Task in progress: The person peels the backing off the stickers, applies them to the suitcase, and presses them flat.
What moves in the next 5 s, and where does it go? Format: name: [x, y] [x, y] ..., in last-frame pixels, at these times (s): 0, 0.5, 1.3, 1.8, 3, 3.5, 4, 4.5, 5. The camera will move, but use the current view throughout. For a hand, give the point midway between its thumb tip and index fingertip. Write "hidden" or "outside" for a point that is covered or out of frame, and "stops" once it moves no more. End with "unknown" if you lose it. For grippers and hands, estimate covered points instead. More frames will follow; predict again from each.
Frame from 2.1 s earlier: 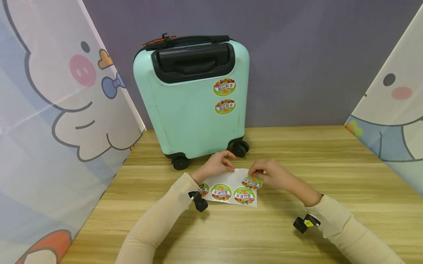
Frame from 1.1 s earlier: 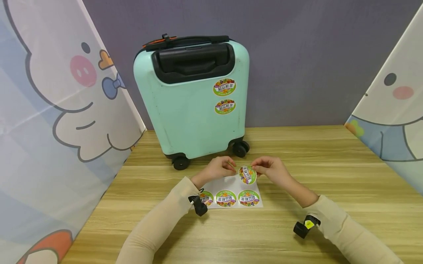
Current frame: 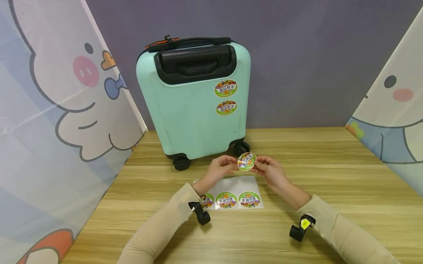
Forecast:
oval fruit sticker: [247, 161] [244, 158] [240, 156] [236, 153] [232, 143] [231, 139] [231, 135] [231, 131] [230, 128]
left hand: [237, 165] [237, 165] [231, 159] [227, 153] [222, 144] [221, 141] [221, 139] [222, 138] [222, 135]
right hand: [256, 163] [253, 163] [247, 162] [243, 160] [238, 149] [237, 145] [236, 139] [238, 136] [237, 133]

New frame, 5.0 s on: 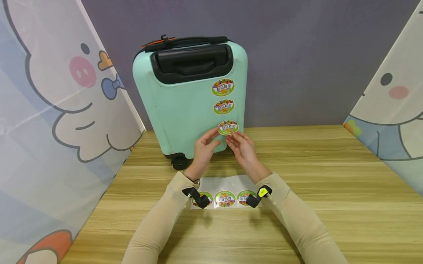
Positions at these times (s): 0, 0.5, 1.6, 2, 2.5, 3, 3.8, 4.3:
right hand: [234, 132] [235, 131] [233, 130] [234, 131] [236, 134] [240, 123] [233, 119] [235, 119]

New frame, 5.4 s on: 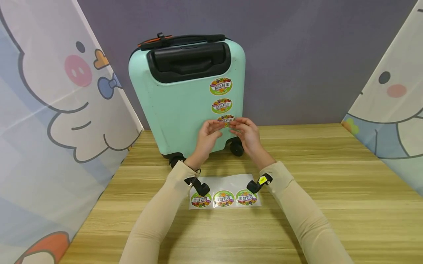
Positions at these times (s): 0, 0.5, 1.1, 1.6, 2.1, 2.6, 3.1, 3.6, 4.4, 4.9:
oval fruit sticker: [247, 197] [247, 197] [247, 197] [247, 197] [247, 197] [247, 197] [247, 197] [247, 197] [246, 199] [235, 198]
white sticker backing sheet: [224, 191] [224, 191] [224, 191] [224, 191] [224, 191] [224, 191] [224, 191] [224, 191] [225, 193] [216, 187]
left hand: [220, 127] [219, 121] [218, 130] [219, 139] [225, 153] [230, 168] [236, 179] [243, 185] [241, 188] [238, 176]
right hand: [237, 121] [237, 114] [233, 124] [235, 134] [237, 146] [238, 157] [243, 168] [250, 176] stops

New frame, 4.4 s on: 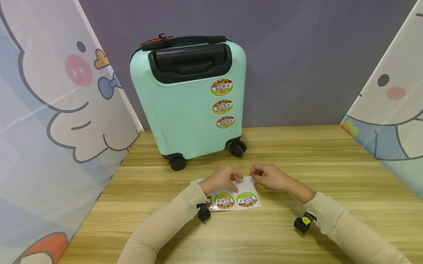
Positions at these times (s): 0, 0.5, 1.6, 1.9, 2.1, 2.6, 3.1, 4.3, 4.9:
oval fruit sticker: [247, 199] [235, 198] [241, 177] [242, 176] [241, 175] [240, 173] [244, 174] [245, 173] [247, 176]
white sticker backing sheet: [225, 194] [216, 188] [219, 172] [219, 173] [219, 173] [218, 173] [221, 178] [224, 187] [224, 188]
left hand: [241, 188] [238, 176] [231, 154] [231, 152] [230, 151] [229, 152] [233, 156] [237, 163] [237, 163]
right hand: [253, 179] [251, 178] [238, 178] [239, 174] [240, 172] [244, 169] [246, 168] [244, 170] [241, 173]

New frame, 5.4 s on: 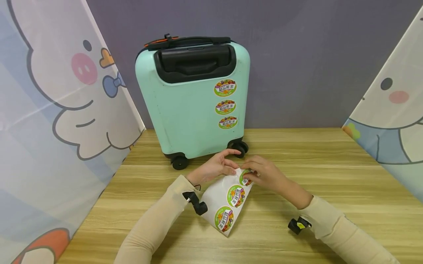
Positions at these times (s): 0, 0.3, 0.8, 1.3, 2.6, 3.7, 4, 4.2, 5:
oval fruit sticker: [247, 177] [247, 179] [248, 181] [245, 180] [249, 179] [245, 165] [243, 162] [243, 160] [241, 154]
white sticker backing sheet: [226, 192] [225, 194] [225, 192] [224, 190] [220, 190] stops
left hand: [239, 164] [239, 167] [238, 165] [235, 163] [231, 164] [230, 168] [229, 168] [230, 165] [230, 156]
right hand: [242, 176] [243, 179] [246, 177] [248, 177] [256, 178] [254, 170] [252, 169] [252, 168] [246, 161]

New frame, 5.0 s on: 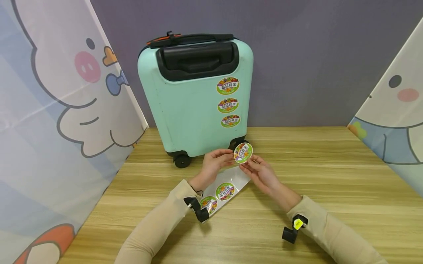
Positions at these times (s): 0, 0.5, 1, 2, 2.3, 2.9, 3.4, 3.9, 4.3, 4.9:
oval fruit sticker: [243, 153] [240, 152] [237, 150] [223, 131] [220, 124] [215, 112] [210, 106] [204, 98] [202, 95] [201, 90]
left hand: [233, 155] [231, 154] [228, 151] [214, 133] [211, 126] [206, 115] [201, 107] [195, 99] [193, 95] [192, 92]
right hand: [249, 160] [244, 160] [239, 159] [229, 142] [226, 135] [221, 125] [217, 118] [210, 113] [206, 109] [202, 106]

